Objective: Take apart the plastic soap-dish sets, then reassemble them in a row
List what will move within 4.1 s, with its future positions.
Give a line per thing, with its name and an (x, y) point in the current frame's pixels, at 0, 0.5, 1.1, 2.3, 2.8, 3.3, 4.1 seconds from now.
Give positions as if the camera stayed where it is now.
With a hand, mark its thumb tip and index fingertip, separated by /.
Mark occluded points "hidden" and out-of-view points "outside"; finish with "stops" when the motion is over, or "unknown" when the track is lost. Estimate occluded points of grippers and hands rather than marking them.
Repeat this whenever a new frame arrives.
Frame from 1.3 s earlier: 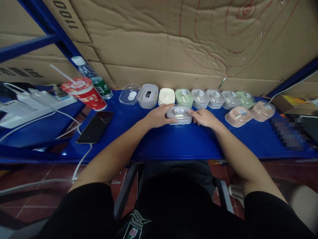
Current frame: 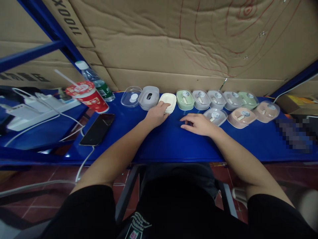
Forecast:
cream soap-dish base: (167, 102) (176, 105) (175, 122) (176, 122) (177, 126) stops
lavender slotted soap-dish tray: (149, 96) (149, 96) (149, 96) (153, 89) (180, 110) (177, 122) (177, 123)
left hand: (169, 114)/(170, 106) (172, 115)/(168, 113) (172, 114)/(166, 116) (153, 100)/(149, 95) (170, 107)/(168, 100) (169, 117)/(168, 117) (136, 105)/(136, 104)
right hand: (182, 126)/(179, 122) (189, 115)/(189, 112) (183, 128)/(184, 124) (184, 122)/(183, 116) (191, 108)/(192, 110) (185, 117)/(192, 125) (184, 119)/(194, 125)

